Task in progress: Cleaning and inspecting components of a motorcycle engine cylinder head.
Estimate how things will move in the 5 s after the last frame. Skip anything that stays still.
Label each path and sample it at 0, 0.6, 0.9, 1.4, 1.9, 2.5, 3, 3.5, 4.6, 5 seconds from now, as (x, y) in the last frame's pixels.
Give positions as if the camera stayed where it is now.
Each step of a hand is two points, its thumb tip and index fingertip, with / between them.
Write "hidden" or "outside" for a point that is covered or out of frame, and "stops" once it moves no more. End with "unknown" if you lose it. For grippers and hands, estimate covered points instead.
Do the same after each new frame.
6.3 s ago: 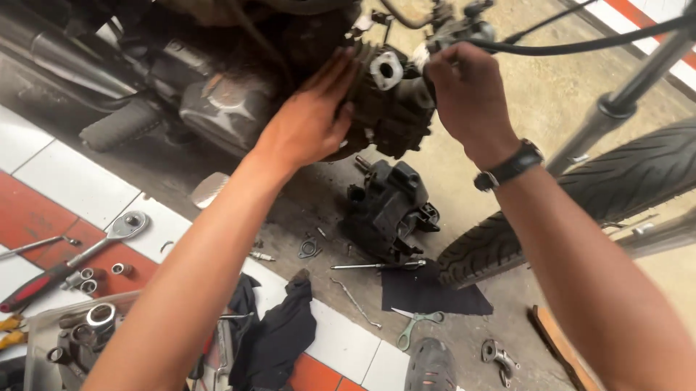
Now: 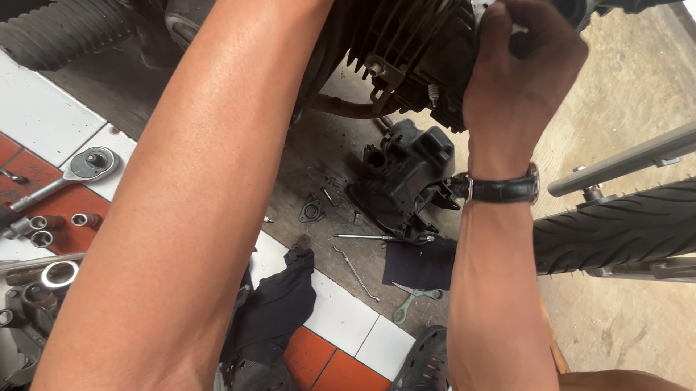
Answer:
wooden-handled wire brush: (556, 350) (556, 350) (556, 350) (556, 350) (556, 350) (556, 350) (556, 350) (556, 350) (583, 240) (608, 140)
small flat scraper blade: hidden (424, 367) (390, 332) (393, 306) (387, 294) (380, 288) (389, 284) (391, 264) (373, 263) (373, 263)
carburetor with cables: (544, 22) outside stops
right hand: (500, 3)/outside (406, 338)/(402, 335) (372, 329)/(365, 323) (368, 300)/(358, 301) (364, 289)/(355, 286) (359, 286)/(349, 283) (370, 283)/(364, 277) (367, 282)/(364, 272) unknown

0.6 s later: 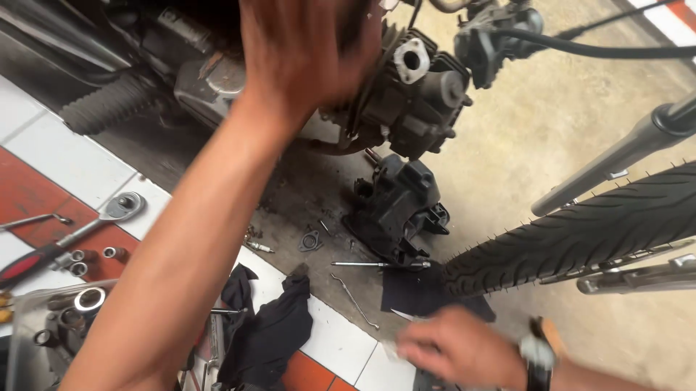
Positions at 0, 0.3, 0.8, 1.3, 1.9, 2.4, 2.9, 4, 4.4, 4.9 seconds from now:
wooden-handled wire brush: (552, 337) (552, 337) (552, 337) (552, 337) (552, 337) (552, 337) (552, 337) (541, 232) (531, 146) (437, 4)
small flat scraper blade: (388, 350) (401, 345) (403, 319) (401, 311) (394, 304) (401, 300) (401, 280) (382, 279) stops
right hand: (403, 343)/(403, 342) (392, 348)/(387, 343) (386, 318)/(378, 320) (386, 309)/(377, 307) (380, 306)/(372, 304) (390, 302)/(385, 297) (386, 301)/(384, 292) unknown

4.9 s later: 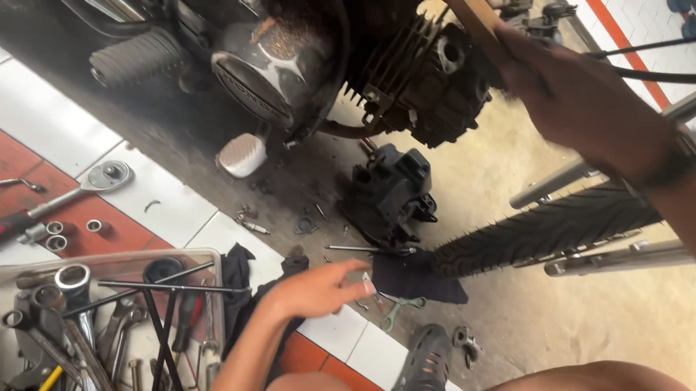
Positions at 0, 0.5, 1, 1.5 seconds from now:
wooden-handled wire brush: (484, 33) (514, 51) (543, 68) (482, 39)
right hand: (507, 72)/(499, 26) (475, 54)/(472, 28) (579, 109)/(576, 64) (521, 95)/(514, 45)

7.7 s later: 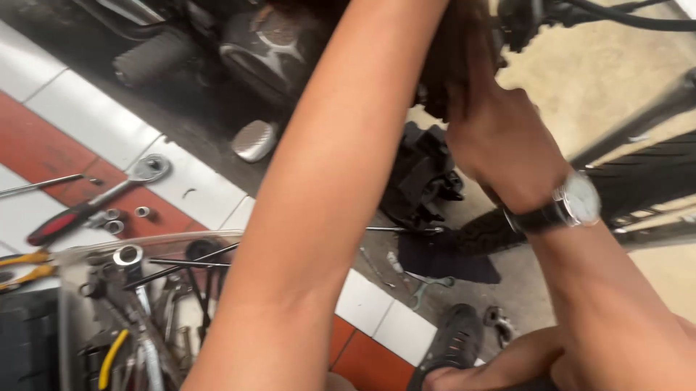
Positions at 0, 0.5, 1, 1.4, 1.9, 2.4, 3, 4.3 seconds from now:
wooden-handled wire brush: (457, 60) (457, 62) (541, 179) (401, 313) (365, 319) (371, 306) (366, 306) (379, 278)
right hand: (462, 50)/(450, 11) (460, 84)/(469, 27) (609, 258)/(582, 217) (426, 333)/(413, 311) (382, 338)/(368, 318) (387, 326)/(376, 307) (382, 327)/(370, 307) (391, 314)/(394, 270)

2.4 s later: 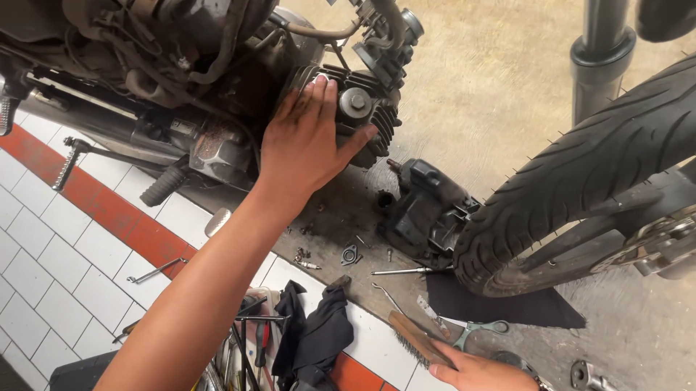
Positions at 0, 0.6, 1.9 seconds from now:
wooden-handled wire brush: (422, 343) (418, 343) (415, 313)
left hand: (370, 127)/(327, 80) (363, 117)/(325, 86) (383, 78)/(333, 37)
right hand: (433, 366)/(437, 343) (429, 367)/(433, 343) (435, 352)/(436, 301)

